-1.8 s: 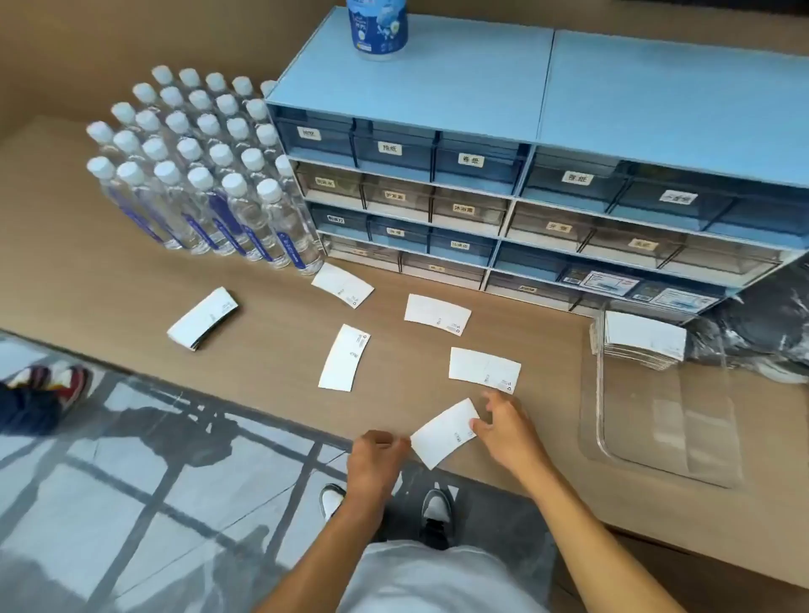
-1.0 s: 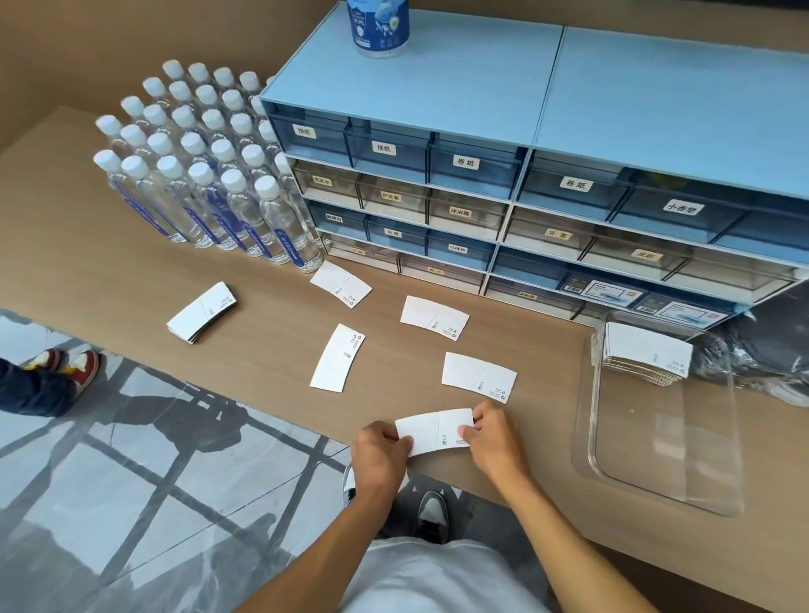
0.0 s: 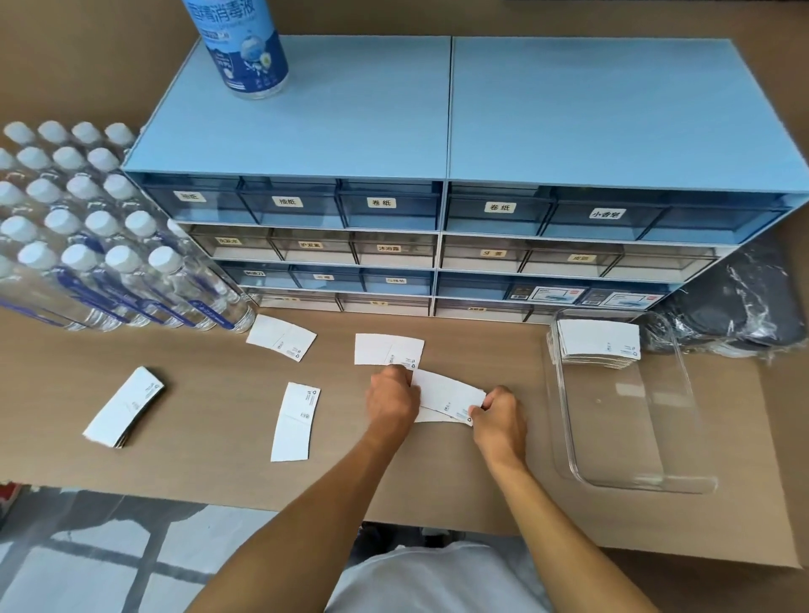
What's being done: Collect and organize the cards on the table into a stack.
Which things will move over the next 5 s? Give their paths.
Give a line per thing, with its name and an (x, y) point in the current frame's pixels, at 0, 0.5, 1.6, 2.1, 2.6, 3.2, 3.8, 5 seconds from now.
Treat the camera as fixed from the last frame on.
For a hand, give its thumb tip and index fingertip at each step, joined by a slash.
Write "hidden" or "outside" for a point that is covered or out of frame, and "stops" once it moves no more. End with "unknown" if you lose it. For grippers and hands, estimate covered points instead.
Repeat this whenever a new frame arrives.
white curved card: (447, 394) (431, 383) (383, 347) (291, 404) (281, 428) (281, 403) (280, 337) (290, 369)
white curved card: (434, 416) (420, 404) hidden hidden hidden hidden hidden hidden
left hand: (412, 388)/(410, 390) (404, 385)/(398, 381) (360, 348)/(352, 346) (285, 434)/(275, 445) (289, 455)/(286, 462) (264, 423)/(255, 430) (257, 339)/(257, 348) (269, 376)/(261, 374)
right hand: (476, 409)/(482, 412) (453, 396)/(464, 396) (403, 356)/(415, 354) (311, 382)/(316, 379) (295, 395)/(294, 390) (307, 391)/(313, 389) (299, 345)/(306, 351) (314, 374)/(316, 369)

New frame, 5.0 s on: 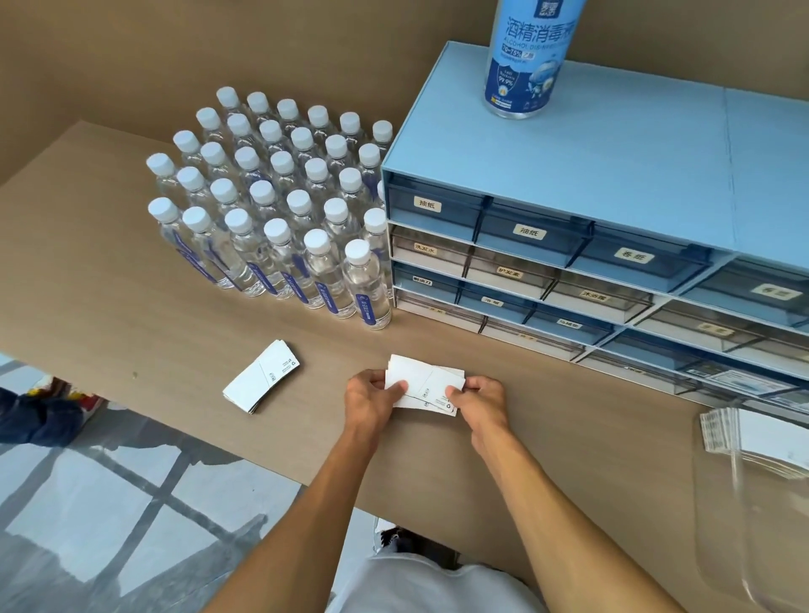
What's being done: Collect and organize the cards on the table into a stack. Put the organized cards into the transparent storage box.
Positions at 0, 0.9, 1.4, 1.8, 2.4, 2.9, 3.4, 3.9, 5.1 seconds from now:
white curved card: (425, 382) (554, 483) (549, 489) (551, 489) (547, 487) (548, 490) (539, 484) (481, 470) (250, 373)
left hand: (405, 383)/(394, 378) (525, 490)/(517, 469) (529, 493)/(516, 460) (536, 472)/(516, 447) (520, 466)/(513, 450) (522, 467)/(528, 476) (525, 496)/(519, 475) (465, 469)/(447, 473) (229, 379)/(223, 396)
right hand: (448, 393)/(451, 388) (580, 512)/(593, 497) (569, 518)/(583, 485) (575, 487)/(566, 476) (578, 477)/(563, 484) (579, 480)/(561, 486) (553, 494)/(558, 477) (499, 464)/(509, 457) (256, 359)/(280, 346)

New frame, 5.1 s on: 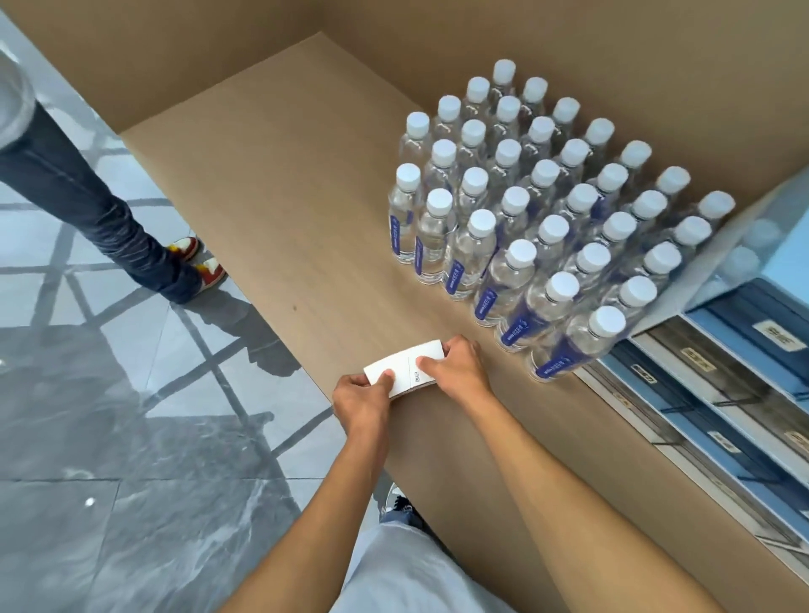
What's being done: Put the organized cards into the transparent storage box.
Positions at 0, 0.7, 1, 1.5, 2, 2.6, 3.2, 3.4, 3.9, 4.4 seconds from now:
white curved card: (404, 368) (402, 368) (439, 384) (590, 496) outside outside outside outside outside outside
left hand: (386, 367)/(373, 378) (390, 372)/(381, 383) (425, 385)/(418, 389) (576, 495)/(561, 480) outside/(664, 598) outside/(680, 601) outside/(668, 583) outside/(690, 610) (677, 610)/outside outside
right hand: (418, 358)/(437, 351) (411, 359)/(436, 347) (454, 380)/(466, 375) (613, 507)/(623, 504) outside outside outside outside outside outside

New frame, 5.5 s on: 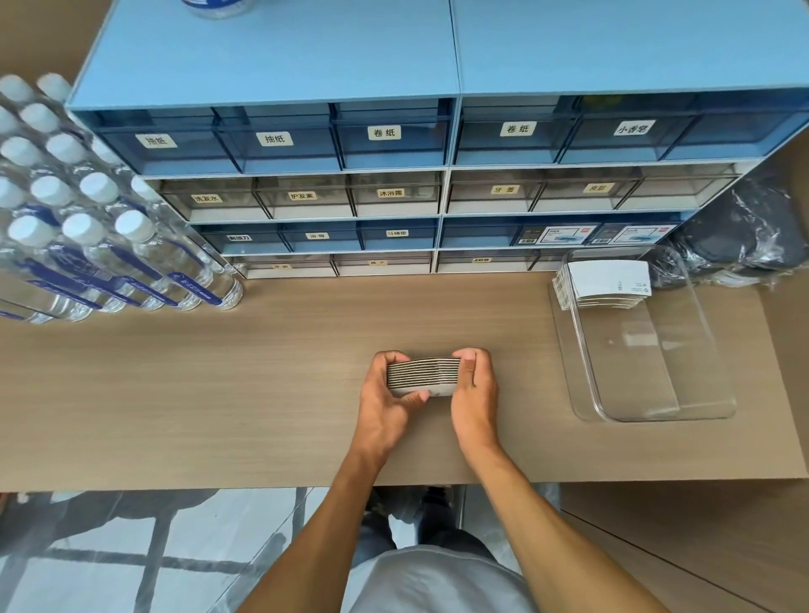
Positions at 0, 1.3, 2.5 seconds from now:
white curved card: (423, 375) (565, 332) (634, 313)
left hand: (425, 397)/(408, 364) (552, 351)/(539, 342) (631, 318)/(639, 332)
right hand: (468, 355)/(452, 356) (576, 340)/(573, 334) (634, 318)/(639, 334)

